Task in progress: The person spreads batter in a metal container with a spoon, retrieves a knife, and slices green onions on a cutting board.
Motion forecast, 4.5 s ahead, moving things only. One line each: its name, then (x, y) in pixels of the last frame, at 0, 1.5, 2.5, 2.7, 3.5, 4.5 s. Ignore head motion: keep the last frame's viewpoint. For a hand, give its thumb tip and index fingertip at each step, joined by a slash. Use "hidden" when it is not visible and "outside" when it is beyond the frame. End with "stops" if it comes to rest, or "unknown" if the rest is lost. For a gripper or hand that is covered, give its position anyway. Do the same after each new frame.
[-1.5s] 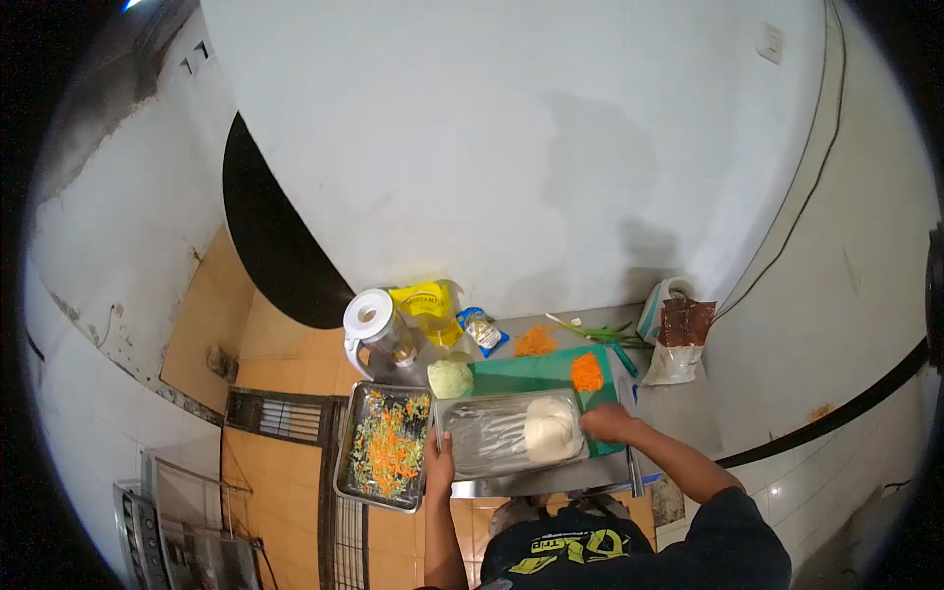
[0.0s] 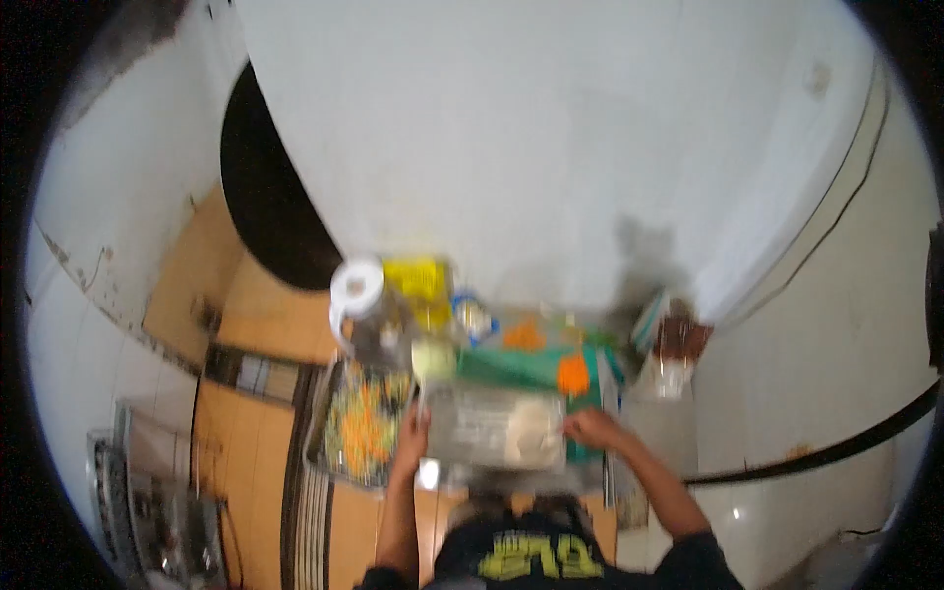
metal container of batter: (491, 428) (471, 435) (482, 435) stops
metal spoon: (556, 431) (535, 450) (546, 443) (547, 421) (572, 408) (596, 377)
right hand: (562, 445)/(567, 448) (543, 447)/(552, 448) (554, 437)/(565, 439) (552, 434)/(561, 436) (588, 412)/(597, 413) (604, 387)/(616, 382)

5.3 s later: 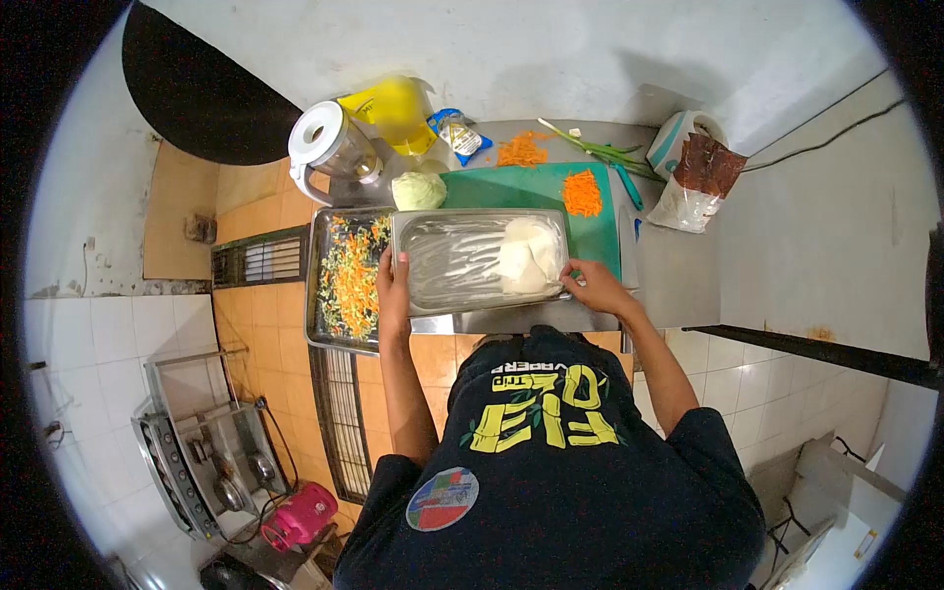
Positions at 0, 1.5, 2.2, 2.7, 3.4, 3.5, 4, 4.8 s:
metal spoon: (559, 277) (596, 228) (596, 242) (556, 274) (548, 276) (554, 274) (540, 275) (467, 286)
left hand: (403, 253)/(401, 244) (412, 247)/(407, 240) (414, 253)/(402, 246) (415, 253)/(405, 246) (391, 272)/(411, 255) (394, 273)/(411, 256) (402, 270)/(414, 251) (423, 297)/(411, 245)
right hand: (564, 276)/(565, 275) (621, 234)/(616, 231) (617, 254)/(614, 250) (564, 282)/(561, 274) (553, 287)/(552, 279) (555, 287)/(554, 279) (542, 290)/(541, 282) (483, 294)/(482, 288)

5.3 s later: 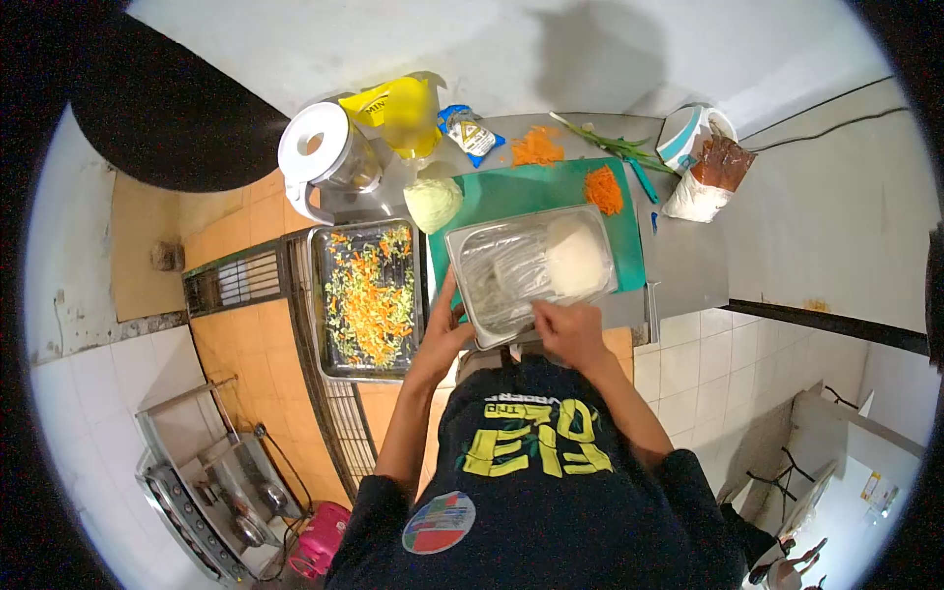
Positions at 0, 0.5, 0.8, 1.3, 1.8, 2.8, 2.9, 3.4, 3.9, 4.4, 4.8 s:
metal container of batter: (531, 273) (545, 272) (548, 273) (557, 273) (554, 273) (556, 277) (558, 277) (552, 274) (535, 277) (530, 275) (520, 277)
metal spoon: (527, 301) (524, 307) (587, 271) (588, 269) (588, 269) (587, 288) (552, 311) (547, 327) (524, 323) (520, 325) (559, 289)
left hand: (480, 329)/(456, 265) (495, 333)/(464, 268) (501, 312)/(466, 270) (492, 291)/(467, 262) (474, 281)/(464, 251) (481, 300)/(473, 267) (478, 301)/(473, 268) (472, 304)/(468, 275) (456, 317)/(449, 291) (447, 318)/(440, 293) (443, 318)/(434, 295)
right hand: (543, 311)/(541, 308) (547, 316)/(547, 309) (587, 285)/(588, 281) (589, 279)/(592, 275) (588, 283)/(591, 279) (587, 304)/(586, 298) (572, 322)/(571, 317) (572, 324)/(569, 319) (548, 317)/(549, 313) (539, 319)/(544, 314) (566, 292)/(574, 291)

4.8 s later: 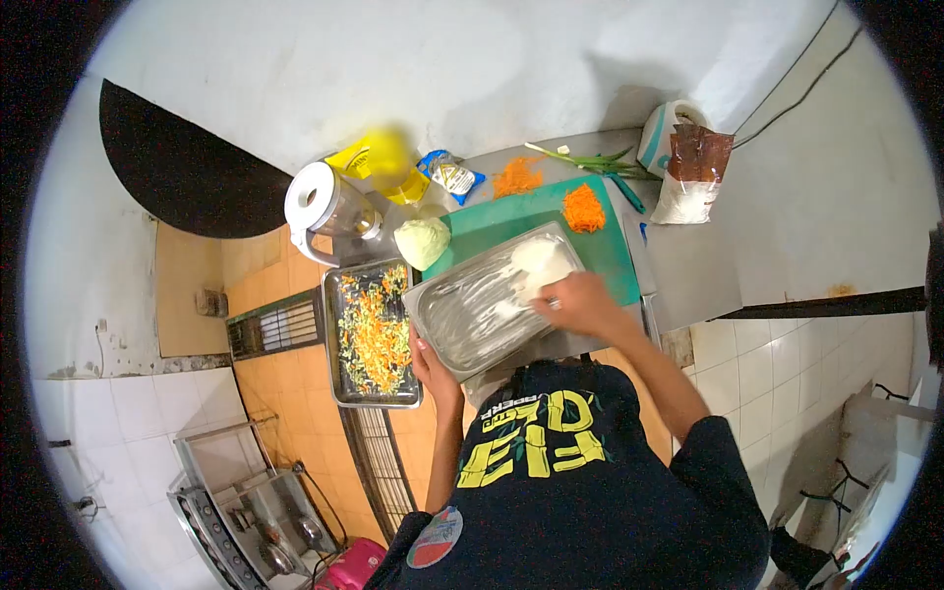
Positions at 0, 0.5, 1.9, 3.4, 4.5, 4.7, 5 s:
metal container of batter: (494, 299) (496, 299) (483, 301) (500, 291) (510, 286) stops
metal spoon: (529, 307) (521, 294) (551, 234) (575, 286) (590, 295) (589, 296) (571, 302)
left hand: (419, 339)/(416, 321) (435, 329)/(414, 314) (437, 319)/(405, 302) (438, 313)/(426, 300) (430, 308)/(414, 296) (400, 311)/(394, 296) (409, 320)/(411, 309)
right hand: (534, 309)/(548, 308) (540, 308)/(535, 300) (550, 231)/(549, 229) (591, 283)/(591, 283) (606, 303)/(612, 302) (607, 304)/(611, 301) (589, 312)/(586, 303)

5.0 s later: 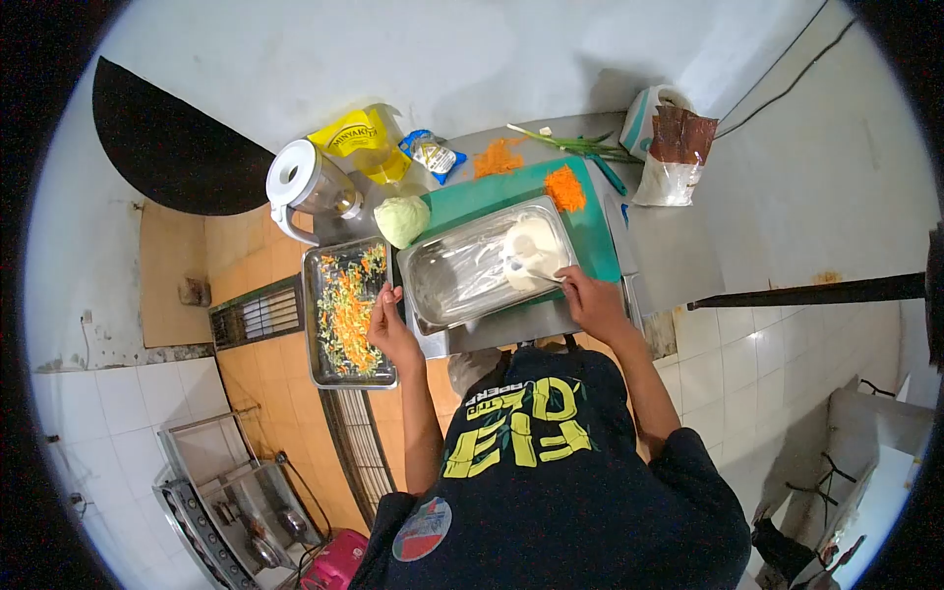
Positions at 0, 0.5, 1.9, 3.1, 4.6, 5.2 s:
metal container of batter: (488, 263) (488, 263) (488, 265) (530, 311) (692, 273) (687, 264)
metal spoon: (550, 279) (576, 266) (804, 234) stops
left hand: (386, 294)/(388, 284) (410, 305)/(412, 298) (413, 320)/(401, 309) (446, 342)/(443, 329) (674, 330)/(665, 331) (657, 321)/(650, 315)
right hand: (568, 288)/(566, 278) (598, 268)/(592, 263) (581, 222)/(587, 220) (623, 302)/(621, 309) (732, 224)/(728, 229) (709, 159)/(701, 157)

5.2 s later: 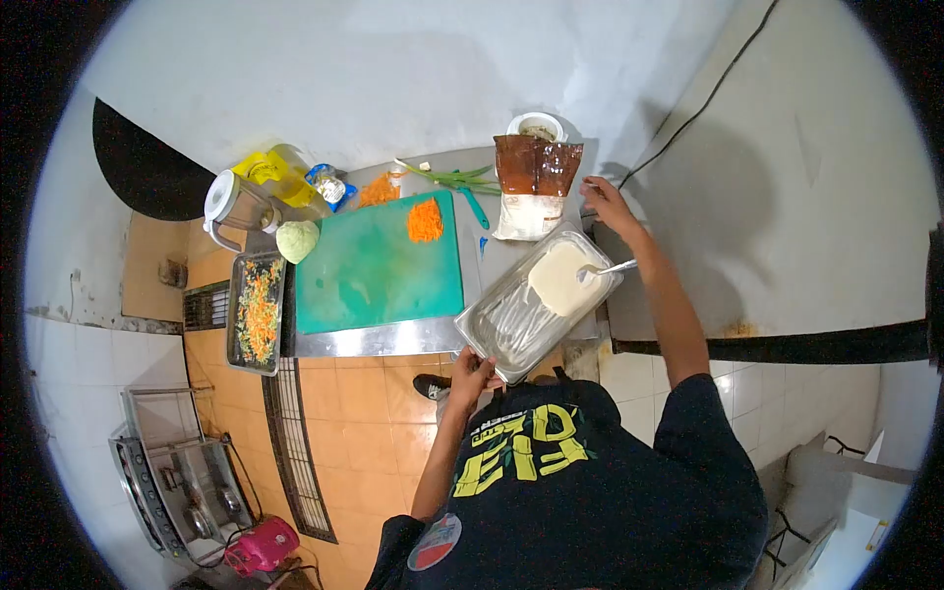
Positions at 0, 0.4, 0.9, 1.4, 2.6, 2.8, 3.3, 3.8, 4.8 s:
metal container of batter: (538, 302) (530, 305) (531, 280) (534, 287) stops
brown and white flour bag: (534, 187) (527, 192) (553, 148) (583, 269) (293, 403) (289, 398) (339, 397) (394, 523) outside
large kitchen knife: (472, 288) (472, 288) (472, 288) (472, 288) (471, 295) (466, 310) (415, 423) (480, 567) outside
left hand: (494, 358)/(489, 351) (496, 359)/(491, 356) (503, 342)/(499, 339) (461, 331)/(432, 311) (293, 431)/(280, 405) (290, 430)/(272, 399) (330, 431)/(322, 390) (378, 546)/(385, 526) outside
right hand: (582, 190)/(581, 188) (557, 160)/(551, 159) (624, 126)/(608, 116) (651, 255)/(640, 240) (465, 351)/(482, 333) (461, 361)/(476, 344) (407, 468)/(422, 464) (439, 566)/(436, 567) outside

